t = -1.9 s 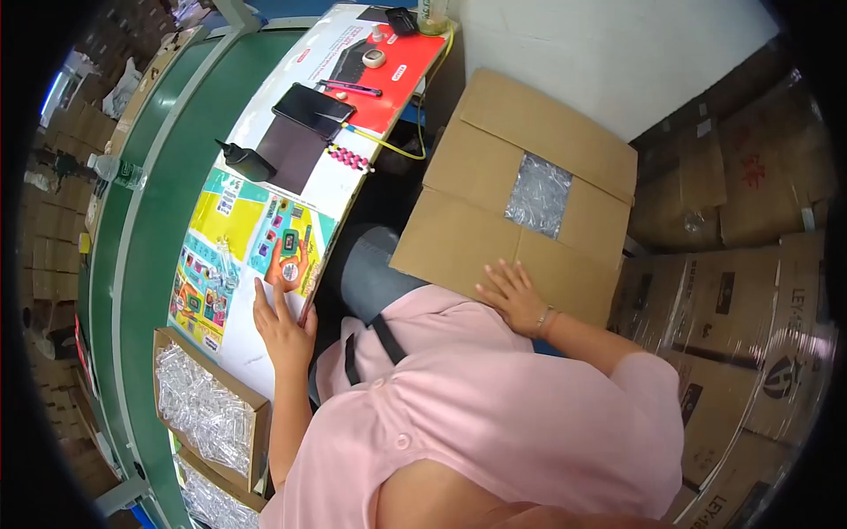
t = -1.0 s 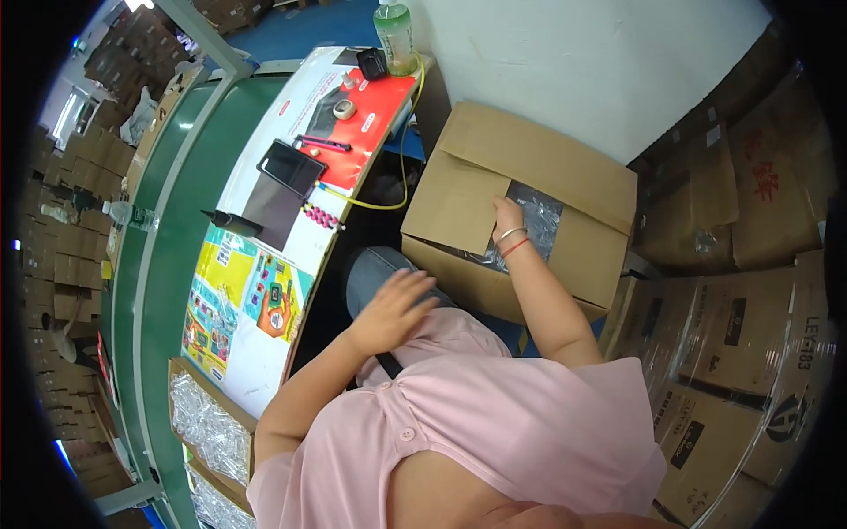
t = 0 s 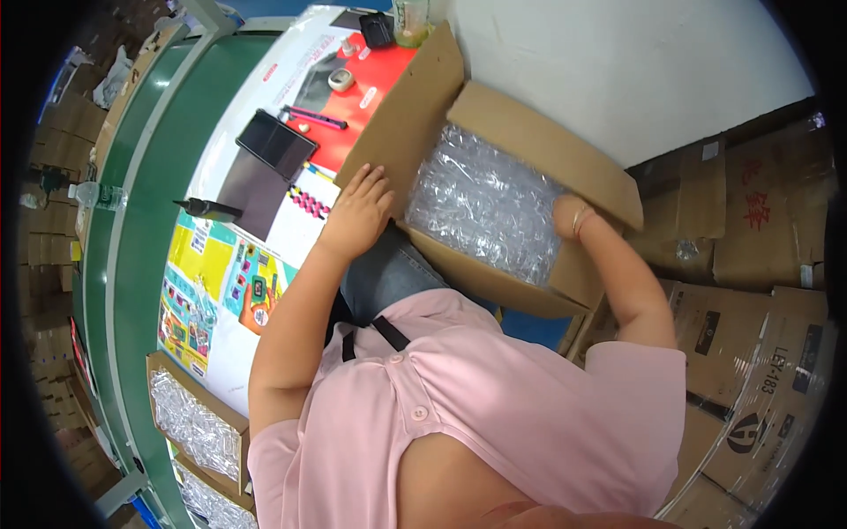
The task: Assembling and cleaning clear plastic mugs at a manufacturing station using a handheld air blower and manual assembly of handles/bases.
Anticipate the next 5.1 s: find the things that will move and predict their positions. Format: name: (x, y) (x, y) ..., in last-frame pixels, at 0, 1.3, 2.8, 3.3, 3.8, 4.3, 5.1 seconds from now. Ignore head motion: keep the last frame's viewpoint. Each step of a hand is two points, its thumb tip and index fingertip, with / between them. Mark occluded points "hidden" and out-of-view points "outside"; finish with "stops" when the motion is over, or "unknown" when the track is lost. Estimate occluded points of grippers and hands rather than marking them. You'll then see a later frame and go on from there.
large cardboard box: (492, 198) (403, 234) stops
clear plastic mug body: hidden hidden hidden hidden (124, 348) (53, 331) (77, 357)
clear plastic mug body: hidden hidden hidden hidden (240, 342) (108, 310) (128, 339)
clear plastic mug body: hidden hidden hidden hidden (280, 383) (149, 326) (162, 349)
clear plastic bag: hidden hidden hidden hidden (123, 354) (53, 336) (75, 360)
clear plastic bag: hidden hidden hidden hidden (240, 342) (108, 310) (128, 339)
clear plastic bag: hidden hidden hidden hidden (280, 383) (149, 326) (162, 349)
left hand: (387, 213)/(392, 193) (511, 253)/(531, 188) (469, 301)/(456, 209) (355, 439)/(341, 351) (253, 483)/(229, 410) (172, 344)/(150, 316) (105, 375)/(65, 364)
right hand: (562, 223)/(564, 220) (618, 297)/(620, 247) (333, 220)/(315, 234) (466, 175)/(446, 180) unknown

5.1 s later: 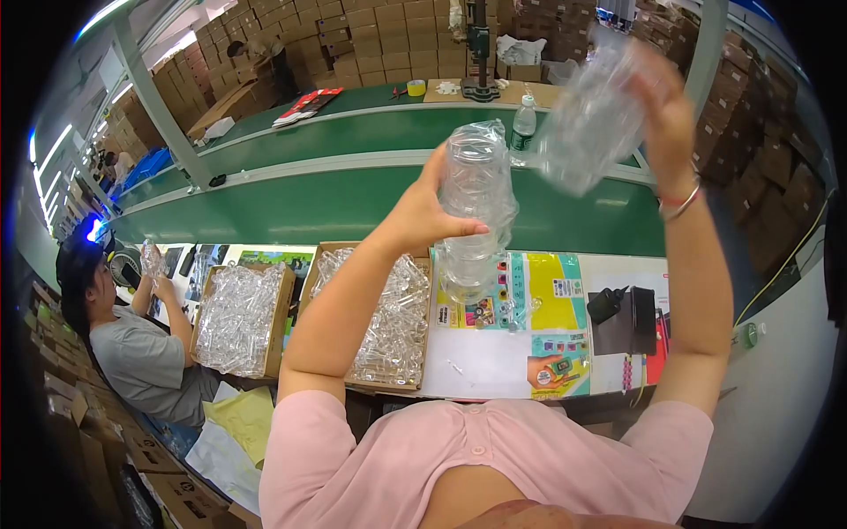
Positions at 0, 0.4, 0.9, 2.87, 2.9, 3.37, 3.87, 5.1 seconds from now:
clear plastic mug body: (593, 119) (574, 260) (572, 270) (578, 264) stops
clear plastic bag: (590, 116) (576, 250) (574, 261) (714, 206) (714, 206) (691, 314) (667, 311) (532, 284)
clear plastic bag: (479, 172) (481, 174) (470, 115) (454, 138) (455, 136) (468, 168) (351, 120) (399, 296)
left hand: (481, 228)/(455, 142) (498, 195)/(481, 109) (407, 31)/(417, 31) (391, 73)/(413, 66) (389, 70)/(412, 63) (430, 103)/(443, 97) (244, 33)/(261, 19) (462, 204)/(448, 144)
right hand: (638, 73)/(631, 55) (586, 235)/(583, 214) (585, 246)/(583, 240) (777, 191)/(771, 180) (777, 194)/(772, 182) (661, 207)/(660, 204) (631, 235)/(637, 216) (488, 191)/(479, 130)

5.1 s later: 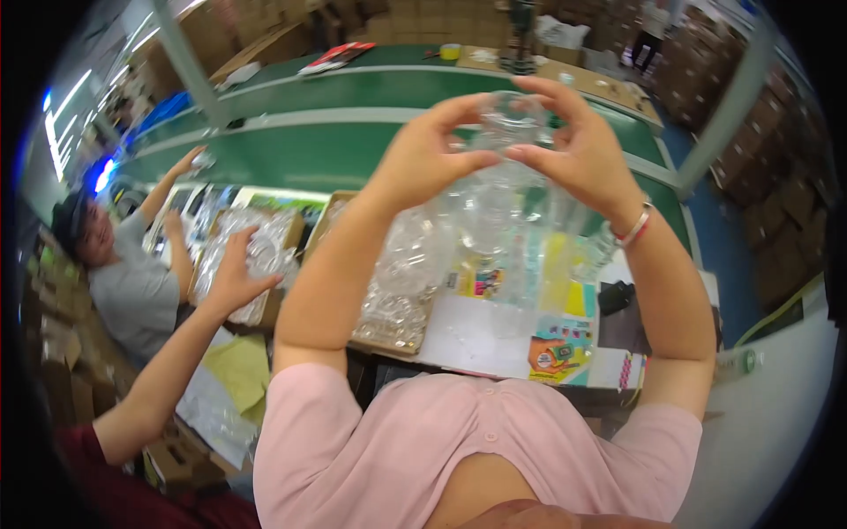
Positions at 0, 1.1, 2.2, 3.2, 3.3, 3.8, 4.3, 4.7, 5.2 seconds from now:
clear plastic mug body: (510, 145) hidden (555, 241) stops
clear plastic mug body: (492, 212) (505, 184) (493, 195) (550, 133) (561, 129) (519, 287) (472, 311) (464, 308) (464, 308)
clear plastic mug body: (484, 251) (484, 251) (484, 251) (503, 225) (502, 229) (486, 231) stops
clear plastic bag: (556, 258) hidden (592, 301) (621, 234) (627, 238) (555, 353) (525, 376) hidden hidden
clear plastic bag: (413, 251) (443, 272) (357, 220) (426, 260) (436, 259) (306, 243) (392, 401) (225, 347) (314, 363)
clear plastic bag: (492, 212) (508, 171) (404, 172) (427, 260) (437, 260) (305, 243) (395, 400) (225, 347) (314, 363)
clear plastic bag: (487, 245) (487, 245) (487, 245) (509, 213) (507, 224) (370, 157) (392, 401) (225, 347) (314, 363)
left hand: (493, 163)/(486, 100) (510, 219)/(486, 160) (354, 111)/(352, 122) (501, 216)/(502, 177) (499, 209)/(497, 186) (197, 168)/(204, 134) (416, 372)/(414, 290) (216, 355)/(200, 353) (329, 395)/(311, 385)

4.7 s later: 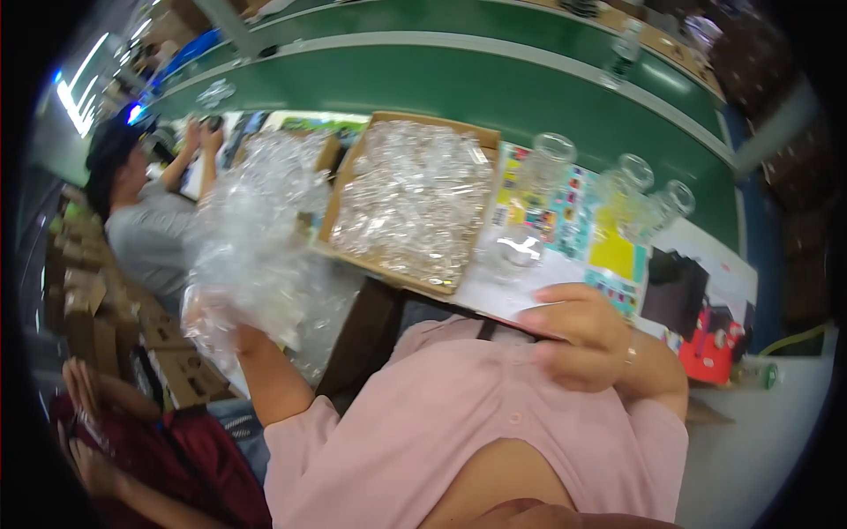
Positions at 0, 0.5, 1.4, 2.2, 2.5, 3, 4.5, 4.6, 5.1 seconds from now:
clear plastic mug body: (513, 251) (513, 251) (513, 251) (513, 251) (521, 249) (515, 250) (519, 222) (521, 216) (523, 201)
clear plastic mug body: (306, 178) (306, 178) (269, 149) (650, 307) (650, 305) (643, 319) (652, 287) (654, 281) (643, 272)
clear plastic bag: (251, 271) (345, 291) (342, 296) hidden hidden hidden hidden hidden hidden
clear plastic bag: (251, 271) (345, 291) (342, 296) hidden hidden hidden hidden hidden hidden
clear plastic bag: (251, 271) (345, 291) (342, 296) hidden hidden hidden hidden hidden hidden
left hand: (240, 280)/(224, 278) (356, 325)/(338, 314) (290, 171)/(237, 134) (538, 292)/(553, 267) (524, 264)/(542, 207) (520, 271)/(533, 216) (525, 240)/(529, 186) (528, 232)/(531, 179) (525, 218)/(527, 161)
right hand: (546, 347)/(538, 343) (561, 308)/(554, 303) (609, 335)/(611, 323) (650, 324)/(695, 262) (640, 323)/(688, 263) (625, 343)/(666, 282) (652, 299)/(674, 257) (655, 294)/(674, 252) (660, 298)/(688, 260)

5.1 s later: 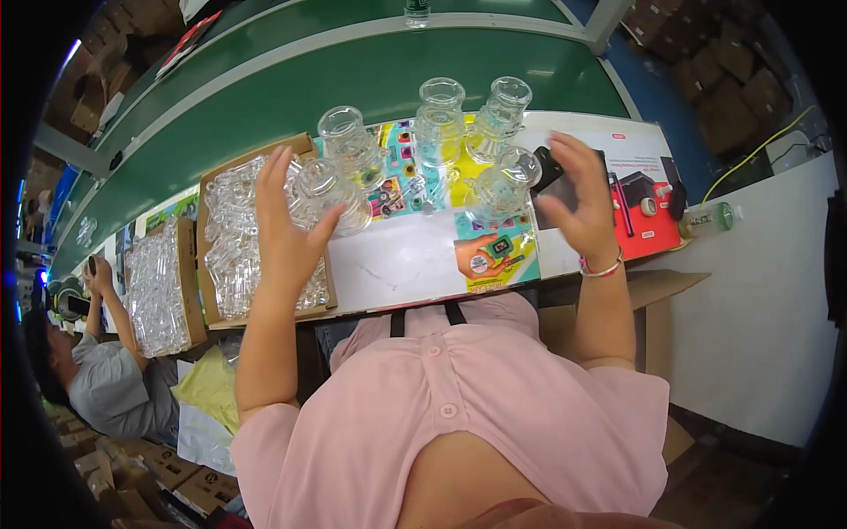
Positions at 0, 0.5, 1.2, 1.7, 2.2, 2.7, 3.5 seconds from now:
black squeeze bottle with nozzle: (547, 168) (557, 164) (633, 217) (504, 260) (454, 262) (482, 272) (530, 260)
clear plastic mug handle: hidden hidden hidden hidden hidden (297, 259) (373, 276)
left hand: (341, 209)/(306, 157) (416, 203)/(414, 180) (280, 246)/(264, 238) (258, 261)/(248, 260) (328, 267)/(328, 255) (297, 272)/(285, 250) (365, 296)/(348, 267)
right hand: (538, 204)/(547, 149) (539, 170)/(568, 149) (638, 215)/(636, 185) (482, 274)/(487, 242) (444, 277)/(440, 253) (473, 291)/(477, 261) (538, 288)/(568, 231)

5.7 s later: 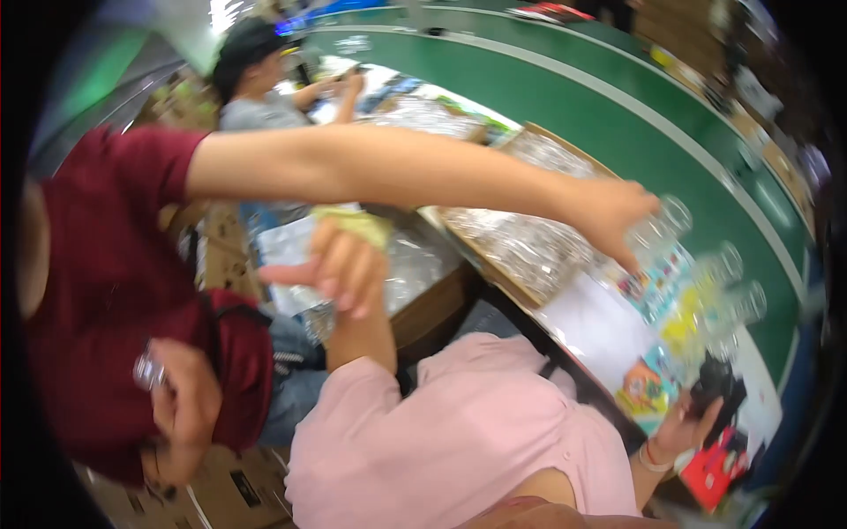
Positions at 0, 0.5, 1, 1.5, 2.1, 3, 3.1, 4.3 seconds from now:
black squeeze bottle with nozzle: (712, 386) (705, 404) (710, 387) (713, 379) (710, 363) (697, 348) (698, 347) (721, 399)
clear plastic mug handle: (150, 372) (150, 372) (150, 372) (150, 372) (150, 372) (150, 372) (150, 372) (331, 291)
left hand: (586, 302)/(618, 241) (633, 231)/(648, 183) (293, 260)/(354, 236) (285, 254)/(340, 231) (258, 253)/(305, 219) (217, 235)/(234, 194) (221, 226)/(239, 190) (341, 301)/(368, 291)
right hand: (715, 405)/(718, 384) (713, 424)/(722, 393) (700, 406)/(719, 395) (715, 391)/(730, 385) (703, 381)/(713, 380) (709, 366)/(698, 341) (708, 366)/(699, 342) (732, 391)/(741, 391)

